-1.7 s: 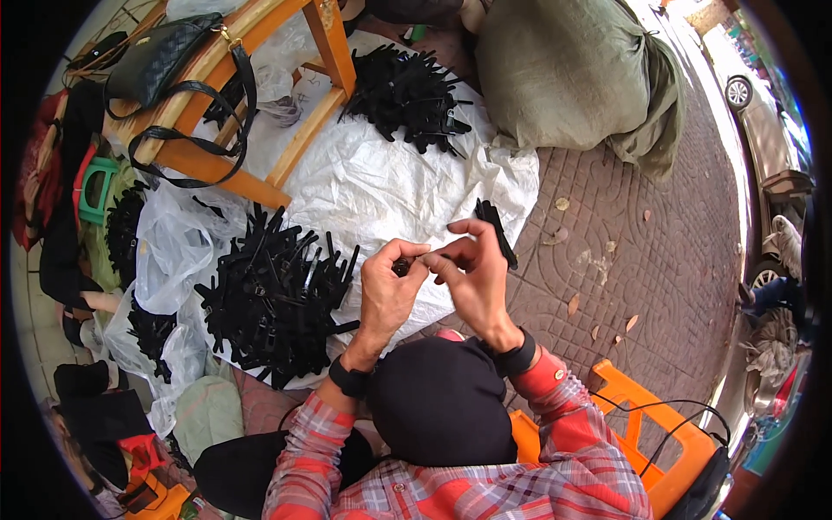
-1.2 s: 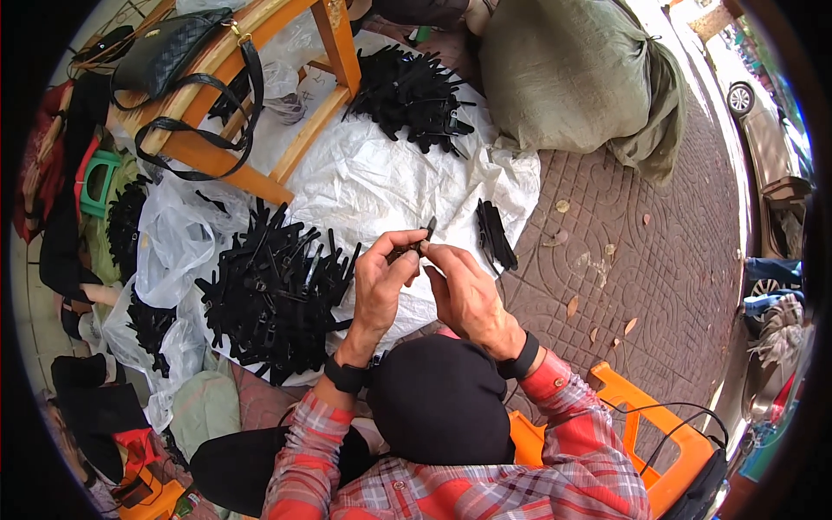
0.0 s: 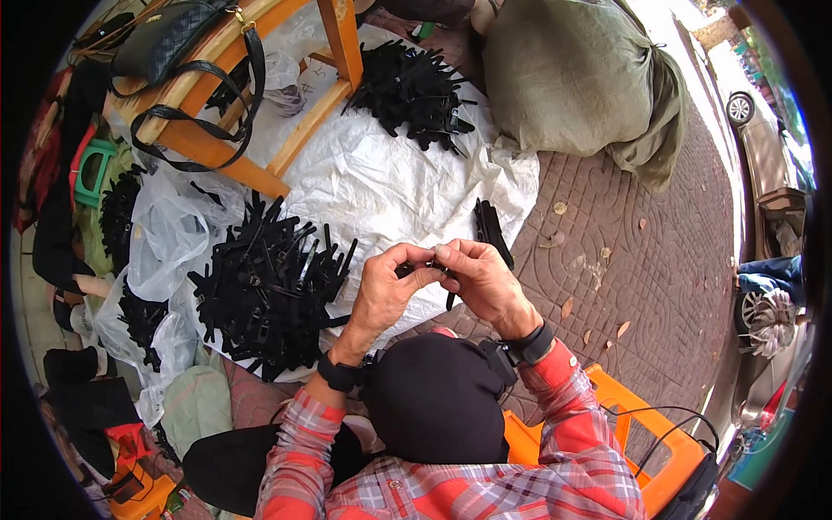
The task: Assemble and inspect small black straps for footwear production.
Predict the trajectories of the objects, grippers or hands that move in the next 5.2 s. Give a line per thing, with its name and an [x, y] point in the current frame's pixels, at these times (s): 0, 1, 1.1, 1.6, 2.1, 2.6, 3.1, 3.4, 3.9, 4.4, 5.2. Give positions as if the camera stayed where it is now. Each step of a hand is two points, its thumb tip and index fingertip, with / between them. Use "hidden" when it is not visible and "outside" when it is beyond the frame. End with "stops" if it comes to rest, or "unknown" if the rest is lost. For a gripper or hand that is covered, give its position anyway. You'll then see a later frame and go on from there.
black strap with metal buckle: [429, 265] [436, 271] [436, 270] [442, 277] [433, 277] [432, 275] [439, 286] [457, 264] [482, 230] [447, 260] [445, 290]
black strap with metal buckle: [480, 226] [480, 226] [480, 226] [480, 226] [480, 226] [480, 226] [480, 226] [480, 226] [488, 225] [455, 258] [442, 282]
left hand: [440, 271]/[434, 263] [421, 260]/[425, 256] [425, 261]/[434, 269] [431, 264]/[425, 262] [424, 264]/[417, 250] [421, 258]/[422, 276] [436, 285]/[428, 285] [401, 262]/[402, 253] [365, 245]/[374, 239] [392, 254]/[397, 262] [416, 257]/[425, 258]
right hand: [441, 250]/[436, 256] [450, 266]/[449, 255] [444, 275]/[448, 250] [439, 286]/[441, 251] [448, 282]/[440, 275] [439, 277]/[443, 270] [442, 291]/[445, 299] [456, 279]/[459, 281] [486, 246]/[491, 242] [462, 265]/[469, 264] [495, 246]/[494, 233]

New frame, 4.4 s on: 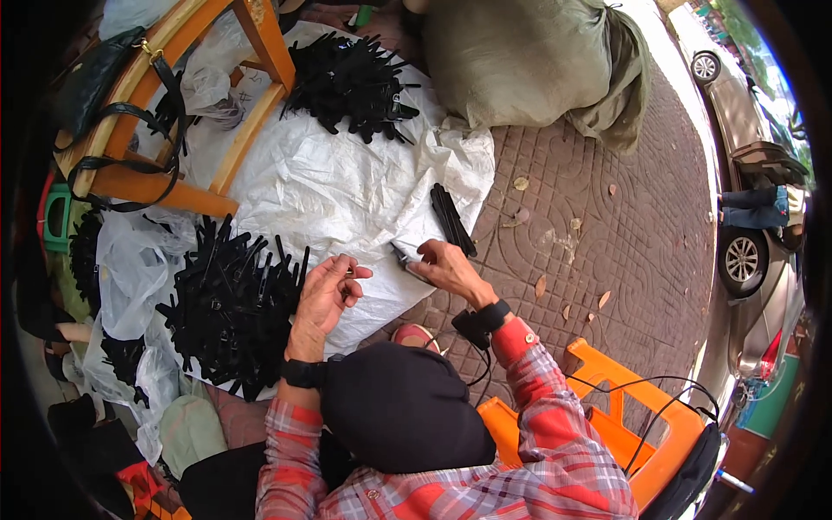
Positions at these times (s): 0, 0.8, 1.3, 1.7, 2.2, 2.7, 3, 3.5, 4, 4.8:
black strap with metal buckle: [404, 257] [395, 300] stops
black strap with metal buckle: [407, 257] [393, 291] stops
black strap: hidden [449, 233] [412, 286] [396, 282] [355, 289] [342, 260] [357, 245] [394, 236] [385, 247] [390, 252]
left hand: [345, 259]/[353, 266] [368, 260]/[378, 259] [378, 271]/[383, 255] [387, 287]/[388, 271] [370, 296]/[364, 282] [363, 253]/[358, 249] [374, 247]/[364, 245] [384, 251]/[375, 248] [380, 249]/[384, 240] [388, 252]/[390, 248]
right hand: [424, 258]/[432, 255] [453, 236]/[452, 222] [412, 284]/[403, 278] [398, 282]/[396, 280] [384, 284]/[381, 290] [365, 254]/[377, 230] [368, 240]/[378, 220] [380, 237]/[386, 220] [397, 230]/[405, 206] [398, 240]/[414, 211]

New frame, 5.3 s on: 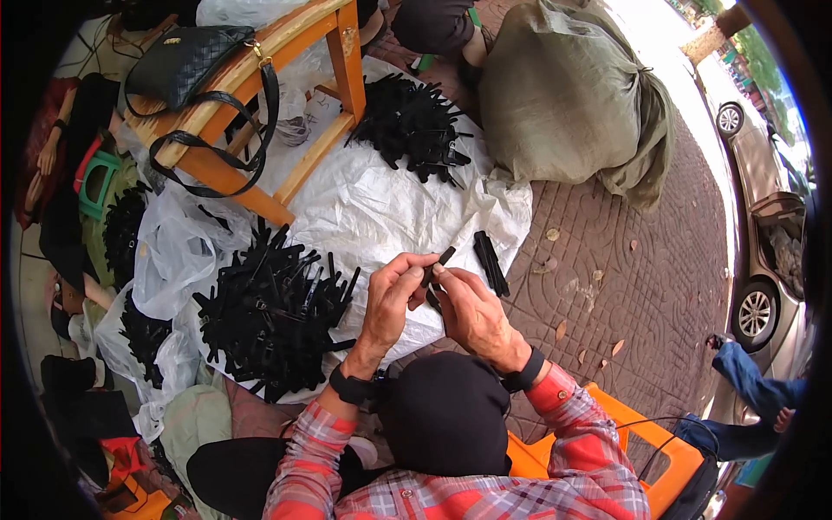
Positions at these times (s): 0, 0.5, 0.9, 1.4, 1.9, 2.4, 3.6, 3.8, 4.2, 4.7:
black strap: [437, 264] [428, 286] [447, 275] [423, 286] [432, 292] [430, 290] [431, 297] [435, 307] [438, 289] [446, 299]
left hand: [426, 275]/[436, 263] [433, 290]/[441, 282] [441, 298]/[435, 260] [432, 294]/[430, 275] [448, 297]/[436, 283] [441, 299]/[433, 282] [447, 303]/[441, 286] [456, 316]/[451, 299] [446, 301]/[450, 289] [441, 293]/[439, 292]
right hand: [446, 296]/[442, 271] [454, 295]/[448, 262] [464, 279]/[462, 252] [446, 281]/[441, 256] [449, 277]/[452, 257] [457, 279]/[451, 253] [454, 294]/[451, 279] [455, 311]/[452, 305] [451, 297]/[460, 301] [450, 297]/[455, 310]

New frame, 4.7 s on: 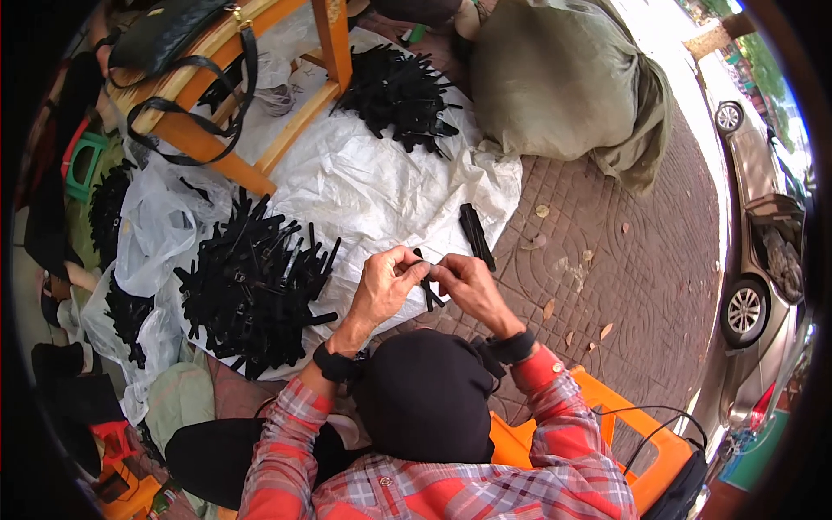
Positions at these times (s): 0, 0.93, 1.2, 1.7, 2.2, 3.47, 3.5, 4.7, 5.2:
black strap: hidden [466, 240] [453, 266] [425, 275] [411, 265] [408, 246] stops
left hand: [423, 263]/[421, 263] [392, 255]/[398, 245] [398, 248]/[403, 238] [408, 266]/[412, 254] [413, 276]/[411, 260] [407, 250]/[405, 240] stops
right hand: [432, 268]/[437, 282] [464, 241]/[467, 227] [449, 260]/[447, 256] [427, 278]/[422, 273] [425, 268]/[423, 283] [423, 230]/[426, 213] [423, 230]/[427, 212] [429, 231]/[427, 216] [407, 250]/[413, 241]

